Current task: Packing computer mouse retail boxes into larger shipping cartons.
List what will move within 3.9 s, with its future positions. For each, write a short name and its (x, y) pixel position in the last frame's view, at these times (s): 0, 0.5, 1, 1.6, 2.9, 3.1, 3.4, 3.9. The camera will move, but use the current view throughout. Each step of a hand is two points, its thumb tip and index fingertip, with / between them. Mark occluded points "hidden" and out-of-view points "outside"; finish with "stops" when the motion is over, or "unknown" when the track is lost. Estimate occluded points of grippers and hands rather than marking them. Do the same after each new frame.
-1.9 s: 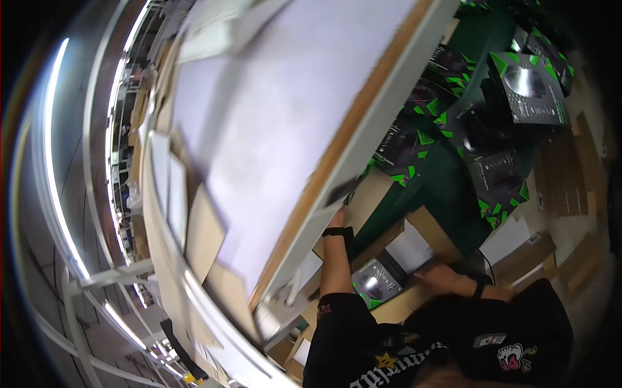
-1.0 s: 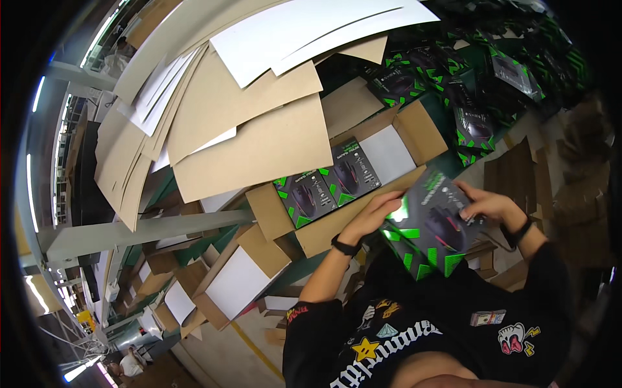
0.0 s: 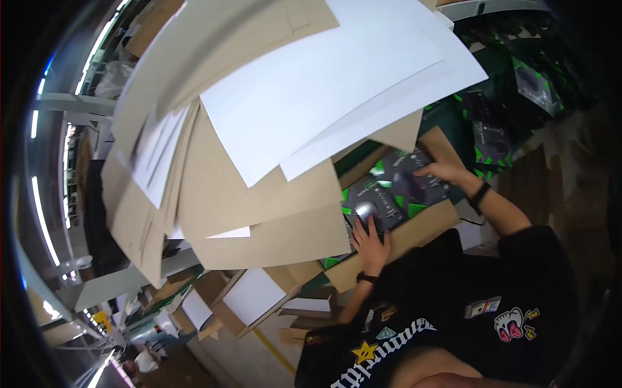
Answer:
white cardboard liner sheet: (316, 92) (316, 92) (316, 92) (316, 92) (316, 92) (316, 92) (316, 92) (283, 44)
left hand: (385, 230)/(368, 216) (394, 218)/(389, 202) (409, 208)/(390, 192) (406, 176)/(385, 156) (397, 218)/(386, 202) (371, 267)/(358, 260) (341, 88)/(270, 38) (220, 39)/(190, 47)
right hand: (415, 175)/(417, 150) (418, 189)/(431, 172) (421, 189)/(425, 178) (425, 200)/(425, 188) (418, 204)/(417, 176) (411, 202)/(406, 176) (422, 219)/(418, 196) (447, 232)/(444, 216)

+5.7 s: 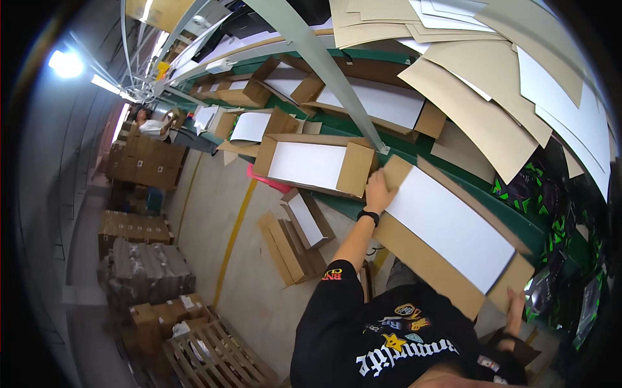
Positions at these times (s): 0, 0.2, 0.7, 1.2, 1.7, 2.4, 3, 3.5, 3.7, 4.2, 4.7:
open brown shipping carton: (447, 233) (455, 243) (455, 263) (338, 293) (327, 228) (337, 219) hidden hidden hidden hidden hidden
black and green mouse box: (520, 186) (520, 186) (520, 186) (520, 186) (520, 186) (520, 186) (471, 217) (498, 278) (522, 290) (530, 273) hidden
black and green mouse box: hidden hidden hidden hidden hidden hidden (504, 150) (477, 112) (498, 165) (523, 301) (536, 288)
black and green mouse box: hidden hidden hidden hidden hidden hidden hidden hidden hidden (499, 153) (537, 239)
left hand: (399, 190)/(384, 169) (396, 196)/(374, 179) (402, 235)/(401, 236) (321, 328)/(323, 333) (302, 223)/(300, 225) (407, 281)/(413, 278) (468, 193)/(469, 184) (462, 109)/(464, 111) (476, 165)/(479, 169) (507, 131)/(499, 122) (529, 232)/(528, 227)
right hand: (512, 285)/(516, 279) (510, 297)/(510, 290) (519, 288)/(523, 279) (432, 273)/(432, 274) (393, 271)/(395, 270) (450, 287)/(448, 284) (492, 234)/(487, 235) (501, 311)/(504, 310) (521, 322)/(523, 331) (512, 331)/(509, 339) (512, 307)/(513, 308)

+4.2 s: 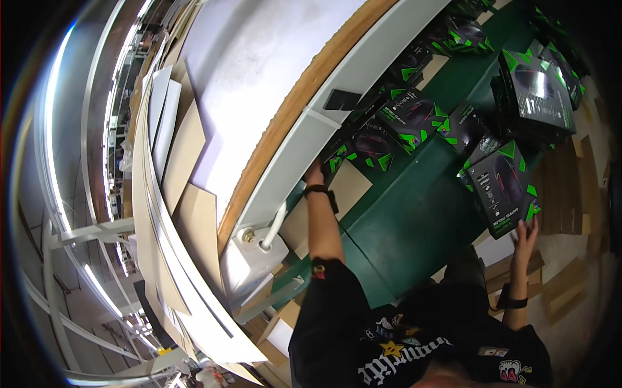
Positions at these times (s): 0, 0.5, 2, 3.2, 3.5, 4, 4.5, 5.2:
black and green mouse box: (503, 187) (497, 168) hidden hidden hidden hidden hidden hidden
black and green mouse box: (335, 157) (460, 202) (519, 181) (515, 164) (491, 107) (526, 105) (546, 89) (539, 103)
left hand: (312, 141)/(303, 143) (420, 197)/(417, 184) (430, 200)/(435, 189) (456, 183)/(460, 171) (424, 136)/(434, 130) (463, 140)/(463, 135) (452, 123)/(460, 119) (453, 141)/(452, 139)
right hand: (527, 220)/(536, 213) (499, 221)/(505, 207) (505, 202)/(504, 163) (511, 153)/(499, 147) (481, 101)/(466, 112) (578, 136)/(574, 132) (570, 114)/(553, 110) (510, 166)/(512, 157)

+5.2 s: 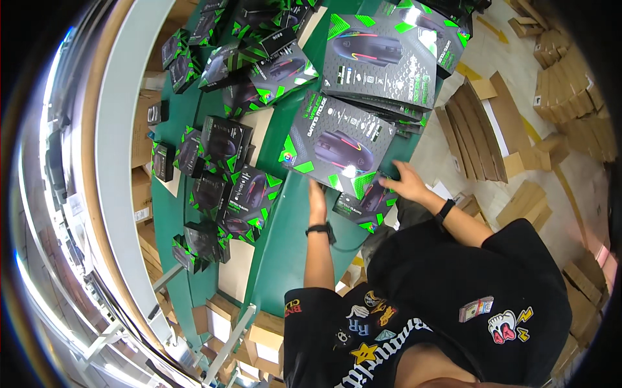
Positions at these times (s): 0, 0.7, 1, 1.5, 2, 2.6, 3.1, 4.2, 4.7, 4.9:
black and green mouse box: (338, 144) (300, 155) hidden hidden hidden hidden hidden hidden hidden hidden
black and green mouse box: (369, 202) (382, 200) (292, 173) stops
black and green mouse box: (253, 194) (253, 194) (253, 194) (252, 196) (321, 207) (323, 205) (310, 198) hidden hidden hidden
black and green mouse box: (240, 224) (240, 224) (240, 224) (227, 229) (219, 219) (209, 206) (350, 206) hidden hidden hidden
black and green mouse box: (208, 242) (208, 242) (208, 242) (208, 242) (208, 242) (208, 242) (208, 242) (283, 246) (293, 243) (293, 243)
black and green mouse boxes: (188, 254) (188, 254) (188, 254) (188, 254) (188, 254) (188, 254) (188, 254) (188, 254) (188, 254) (190, 267)
left hand: (297, 187)/(303, 178) (331, 252)/(329, 245) (275, 260)/(274, 255) (232, 233)/(224, 236) (299, 228)/(292, 219) (215, 212)/(213, 211) (258, 248)/(254, 243) (307, 267)/(299, 259) (185, 298)/(192, 298) (189, 287)/(196, 280)
right hand: (366, 183)/(374, 162) (394, 165)/(381, 126) (346, 208)/(339, 189) (266, 203)/(274, 193) (312, 219)/(309, 197) (318, 230)/(320, 214) (372, 213)/(398, 198) (286, 258)/(270, 245) (224, 295)/(223, 281) (191, 279)/(193, 262)

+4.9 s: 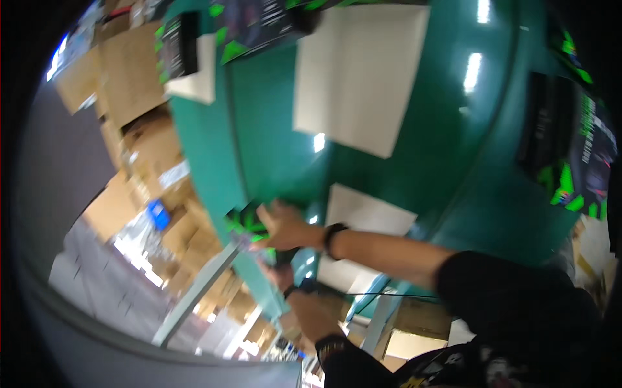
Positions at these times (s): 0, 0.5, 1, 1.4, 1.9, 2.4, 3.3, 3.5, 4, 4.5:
black and green mouse boxes: (260, 231) (530, 319) (597, 233) hidden hidden hidden hidden hidden hidden hidden
black and green mouse boxes: hidden hidden hidden hidden hidden (326, 4) (571, 237) hidden hidden hidden
left hand: (260, 257)/(272, 242) (435, 336)/(429, 292) (450, 153)/(464, 131) (523, 268)/(530, 222) unknown
right hand: (265, 250)/(267, 212) (496, 376)/(538, 332) (597, 185)/(581, 160) unknown

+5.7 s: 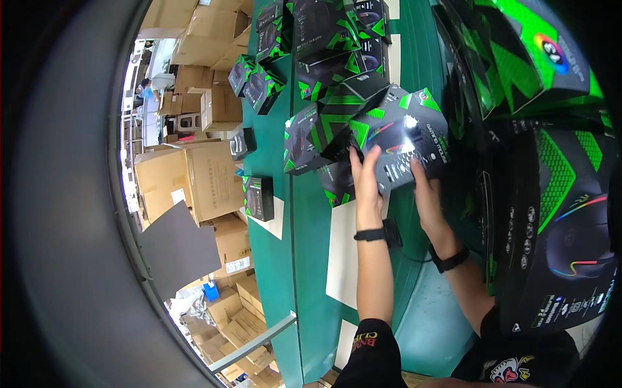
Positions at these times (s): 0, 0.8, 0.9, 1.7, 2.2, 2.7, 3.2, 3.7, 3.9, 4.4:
black and green mouse box: (403, 138) (363, 108) (363, 108) (363, 108) (363, 108) hidden hidden hidden hidden hidden
black and green mouse box: (338, 181) (338, 191) (342, 188) (576, 283) (573, 76) (521, 258) (570, 231) hidden hidden hidden
left hand: (371, 149)/(363, 140) (308, 203)/(324, 196) (311, 203)/(328, 195) unknown
right hand: (411, 162)/(409, 158) (369, 166)/(378, 157) (363, 165)/(374, 158) unknown

